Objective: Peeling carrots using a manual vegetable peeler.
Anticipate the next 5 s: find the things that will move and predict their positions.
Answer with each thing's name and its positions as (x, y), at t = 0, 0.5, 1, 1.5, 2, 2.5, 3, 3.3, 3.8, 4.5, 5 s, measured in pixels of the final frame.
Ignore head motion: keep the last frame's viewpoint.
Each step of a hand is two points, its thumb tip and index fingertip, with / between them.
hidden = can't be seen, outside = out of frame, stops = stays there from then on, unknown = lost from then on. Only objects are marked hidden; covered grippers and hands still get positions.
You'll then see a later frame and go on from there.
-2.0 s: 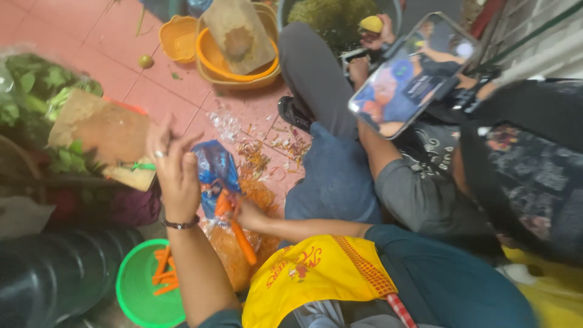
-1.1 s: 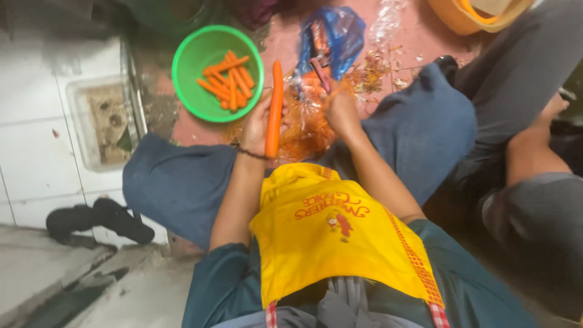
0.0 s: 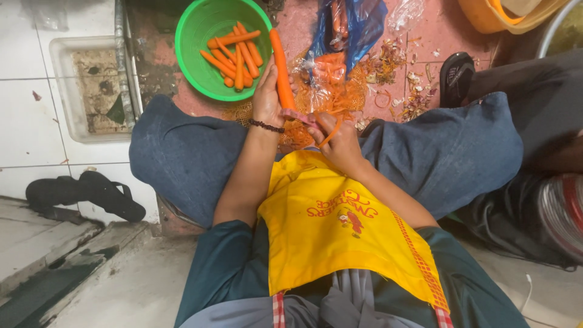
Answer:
long slender carrot: (282, 73) (276, 81) (276, 79) (282, 82) (309, 108) (281, 83) (306, 104) (284, 86) (312, 113) (225, 78) (224, 70)
pink vegetable peeler: (301, 118) (293, 124) (295, 119) (296, 121) (359, 54) (295, 126) (356, 58) (294, 124) (361, 59) (342, 112) (361, 94)
left hand: (274, 66)/(278, 51) (271, 76)/(270, 61) (275, 77)/(273, 62) (278, 79)/(279, 63) (306, 100)/(315, 84) (274, 81)/(279, 66) (303, 98)/(313, 84) (277, 82)/(288, 71) (308, 105)/(321, 93) (219, 74)/(214, 72) (312, 103)/(314, 98)
right hand: (310, 130)/(313, 119) (303, 133)/(307, 125) (303, 130)/(307, 121) (305, 130)/(308, 122) (356, 75)/(359, 67) (304, 134)/(304, 125) (353, 78)/(357, 71) (307, 129)/(308, 122) (363, 74)/(368, 67) (354, 124)/(354, 120) (366, 112)/(371, 103)

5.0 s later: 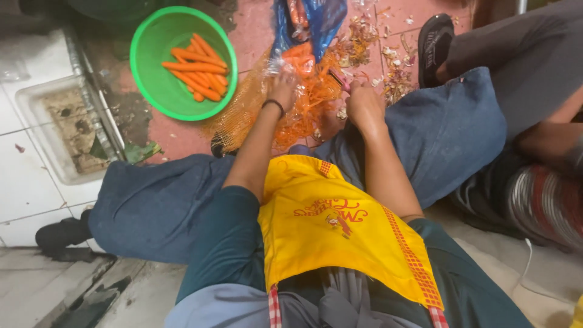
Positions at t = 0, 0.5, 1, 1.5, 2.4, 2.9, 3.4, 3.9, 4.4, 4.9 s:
pink vegetable peeler: (340, 80) (336, 77) (331, 75) (331, 71) (341, 56) (355, 43) (345, 52) (340, 56) (318, 68) (310, 64)
blue plastic bag: (310, 20) (310, 20) (315, 7) (313, 14) (316, 13) (312, 18) (311, 32) (307, 37) (303, 36) (297, 40)
clear plastic pack of carrots: (299, 47) (297, 52) (304, 35) (310, 41) (328, 36) (330, 46) (325, 65) (314, 76) (298, 76) (292, 72)
left hand: (294, 92)/(296, 86) (285, 96)/(284, 95) (300, 74)/(290, 45) (308, 82)/(294, 53) (323, 68)/(304, 57) (339, 71)/(324, 40) (330, 75)/(316, 61) (312, 92)/(307, 72) (301, 86)/(298, 80) (289, 79)/(280, 83)
right hand: (348, 100)/(353, 89) (343, 96)/(348, 86) (340, 93)/(344, 84) (338, 90)/(342, 81) (317, 86)/(345, 46) (320, 76)/(358, 40) (325, 73)/(351, 56) (332, 70)/(326, 72) (303, 80)/(310, 70) (299, 88)/(312, 78)

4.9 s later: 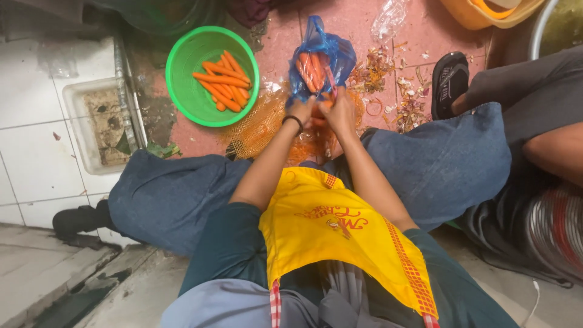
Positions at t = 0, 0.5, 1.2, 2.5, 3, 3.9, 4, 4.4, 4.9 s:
pink vegetable peeler: (332, 83) (324, 91) (287, 106) (316, 77) (324, 75) (283, 108) (293, 99) (321, 76) (278, 117)
thick curved carrot: hidden (292, 97) (279, 101) (296, 118) (293, 114) (279, 101) (286, 104) (298, 110) (271, 99)
left hand: (311, 96)/(302, 99) (285, 86)/(297, 89) (266, 85)/(276, 88) (290, 118)/(300, 105) (285, 112)/(296, 103) (270, 94)/(278, 95) (280, 97)/(290, 96) (287, 103)/(303, 96) (257, 92)/(268, 89)
right hand: (319, 103)/(332, 96) (322, 99)/(324, 94) (297, 115)/(301, 110) (326, 92)/(326, 87) (329, 91)/(328, 87) (299, 120)/(299, 113) (306, 112)/(306, 105) (326, 90)/(328, 88) (291, 127)/(293, 119)

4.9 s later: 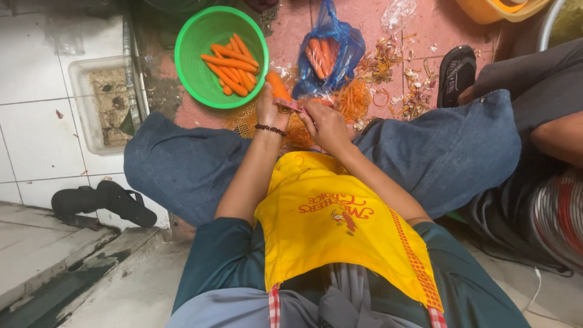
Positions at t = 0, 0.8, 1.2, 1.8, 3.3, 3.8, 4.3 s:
pink vegetable peeler: (289, 106) (333, 78) (294, 109) (341, 69) (288, 109) (345, 64) (288, 108)
thick curved carrot: (280, 90) (303, 92) (281, 89) (313, 103) (279, 88) (310, 98) (279, 84)
left hand: (266, 83)/(277, 81) (292, 84)/(309, 79) (267, 83)/(280, 79) (301, 96)/(317, 88) (264, 84)/(275, 79) (298, 91)/(312, 78) (266, 81)/(276, 73)
right hand: (301, 116)/(304, 108) (336, 89)/(336, 84) (303, 117)/(306, 110) (343, 87)/(344, 79) (299, 119)/(303, 115) (348, 81)/(348, 76) (300, 116)/(302, 109)

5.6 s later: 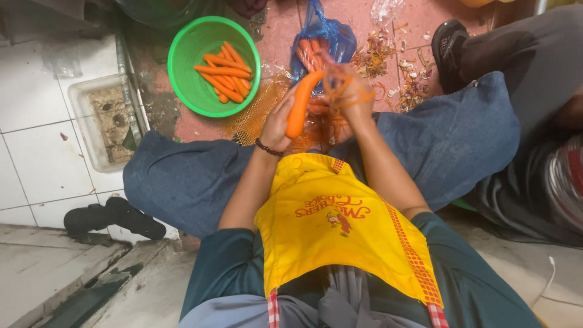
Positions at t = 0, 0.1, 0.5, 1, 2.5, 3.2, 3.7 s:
pink vegetable peeler: (328, 62) (333, 59) (289, 101) (294, 89) (301, 83) (280, 113) (285, 100)
thick curved carrot: (301, 103) (296, 97) (284, 92) (280, 88) (293, 98) (269, 86) (281, 92)
left hand: (291, 93)/(305, 79) (283, 89)/(296, 78) (273, 88)/(282, 75) (265, 84)/(281, 78) (283, 94)/(295, 90) (256, 88)/(267, 83) (274, 92)/(280, 87)
right hand: (335, 80)/(332, 74) (335, 80)/(333, 75) (303, 110)/(303, 102) (312, 102)/(309, 95) (314, 99)/(311, 91) (292, 120)/(296, 114) (300, 112)/(299, 104)

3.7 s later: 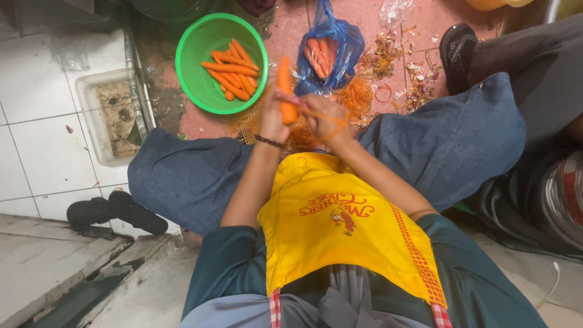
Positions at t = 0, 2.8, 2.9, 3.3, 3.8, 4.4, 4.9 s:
pink vegetable peeler: (291, 98) (342, 82) (350, 83) (347, 80) (340, 77) (306, 100) (291, 114)
thick curved carrot: (286, 90) (328, 104) (337, 109) (332, 103) (324, 106) (293, 90) (281, 88)
right hand: (305, 111)/(304, 103) (326, 88)/(330, 84) (332, 90)/(334, 85) (330, 85)/(337, 81) (325, 92)/(327, 91) (314, 112)/(315, 105) (305, 123)/(305, 114)

